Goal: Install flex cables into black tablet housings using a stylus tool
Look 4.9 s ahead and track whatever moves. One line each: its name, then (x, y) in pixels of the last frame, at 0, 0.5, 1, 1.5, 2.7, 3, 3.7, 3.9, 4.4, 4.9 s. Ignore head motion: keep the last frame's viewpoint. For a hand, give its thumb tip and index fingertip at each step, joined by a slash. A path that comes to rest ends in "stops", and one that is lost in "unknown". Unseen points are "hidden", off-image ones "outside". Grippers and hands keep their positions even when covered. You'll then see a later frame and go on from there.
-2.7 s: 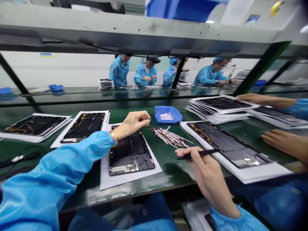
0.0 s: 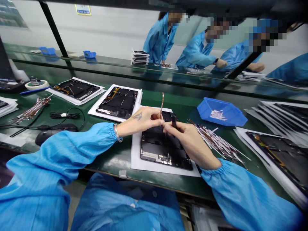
black stylus tool: (174, 122) (177, 129) (172, 131) (169, 133) (163, 134) stops
thin flex cable: (162, 109) (154, 113) (159, 118) (161, 123) (153, 128) stops
left hand: (163, 122)/(159, 126) (154, 126)/(151, 129) (154, 131)/(150, 134) (155, 135)/(151, 137) (133, 144)/(144, 138) (134, 143)/(142, 139) stops
right hand: (164, 126)/(161, 130) (164, 129)/(161, 128) (160, 131)/(160, 134) (158, 133)/(159, 138) (155, 131)/(154, 135) (157, 132)/(154, 135) (156, 131)/(154, 136) (157, 132)/(154, 136) (154, 131)/(154, 135) (152, 130)/(154, 135)

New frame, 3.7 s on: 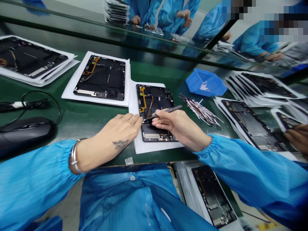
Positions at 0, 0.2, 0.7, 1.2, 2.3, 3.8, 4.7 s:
black stylus tool: (163, 113) (163, 113) (162, 113) (163, 113) (164, 111) (205, 104) (207, 100)
black tablet housing on white sheet: (157, 113) (157, 113) (157, 113) (157, 113) (157, 113) (157, 113) (135, 82)
thin flex cable: (150, 107) (150, 107) (151, 107) (151, 108) (151, 107) (154, 110) (137, 68)
left hand: (133, 129)/(139, 122) (133, 129)/(139, 122) (134, 128)/(139, 124) (134, 128)/(138, 124) (134, 127)/(138, 125) (129, 118)/(134, 101) (129, 55)/(127, 56)
right hand: (154, 111)/(154, 116) (155, 111)/(154, 116) (152, 111)/(153, 115) (151, 110)/(154, 116) (151, 110)/(152, 115) (188, 99)/(186, 104) (205, 95)/(188, 98)

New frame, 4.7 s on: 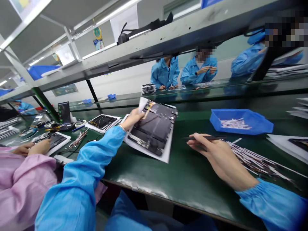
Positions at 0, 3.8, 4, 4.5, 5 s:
black stylus tool: (205, 138) hidden outside hidden hidden
black tablet housing on white sheet: (153, 127) (132, 124) stops
black tablet housing on white sheet: hidden (242, 183) (182, 158) (173, 158) (173, 158)
thin flex cable: (150, 119) (130, 121) stops
left hand: (145, 114)/(145, 114) (201, 168)/(201, 163) (169, 144)/(169, 144) (160, 139)/(152, 122) (168, 139)/(171, 121)

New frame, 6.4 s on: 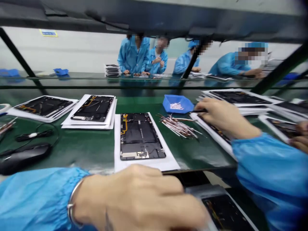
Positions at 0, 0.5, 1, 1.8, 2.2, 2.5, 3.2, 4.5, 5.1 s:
black stylus tool: (198, 112) (198, 101) (139, 124) (148, 117) (137, 124) (136, 125) (141, 123) (138, 157) (144, 172)
thin flex cable: (185, 116) (167, 99) (128, 118) (124, 124) (122, 119) (122, 120) (126, 109) (107, 110) (109, 113)
left hand: outside/(207, 227) (175, 178)/(188, 184) (128, 117)/(128, 120) (128, 120)/(128, 123) (125, 116)/(127, 118) (126, 115)/(127, 118) (125, 126)/(132, 125) (118, 115)/(117, 119) (120, 119)/(119, 122)
right hand: (199, 113)/(192, 112) (175, 106)/(181, 109) (125, 123)/(128, 125) (132, 117)/(132, 116) (122, 128)/(126, 135) (121, 132)/(124, 137) (124, 129)/(127, 133) (138, 158)/(134, 158) (146, 161)/(141, 168)

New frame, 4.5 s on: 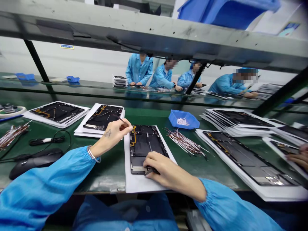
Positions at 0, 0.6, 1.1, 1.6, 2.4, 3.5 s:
black stylus tool: (149, 171) (155, 188) (186, 165) (212, 153) (158, 145) (153, 144)
thin flex cable: (123, 121) (125, 125) (123, 124) (131, 129) (142, 137) (145, 141)
left hand: (133, 128)/(131, 131) (135, 131)/(133, 134) (138, 133)/(133, 136) unknown
right hand: (149, 173)/(145, 172) (157, 177)/(152, 184) (180, 161)/(161, 167) (199, 153)/(193, 149) (151, 145)/(152, 150) (146, 145)/(150, 153)

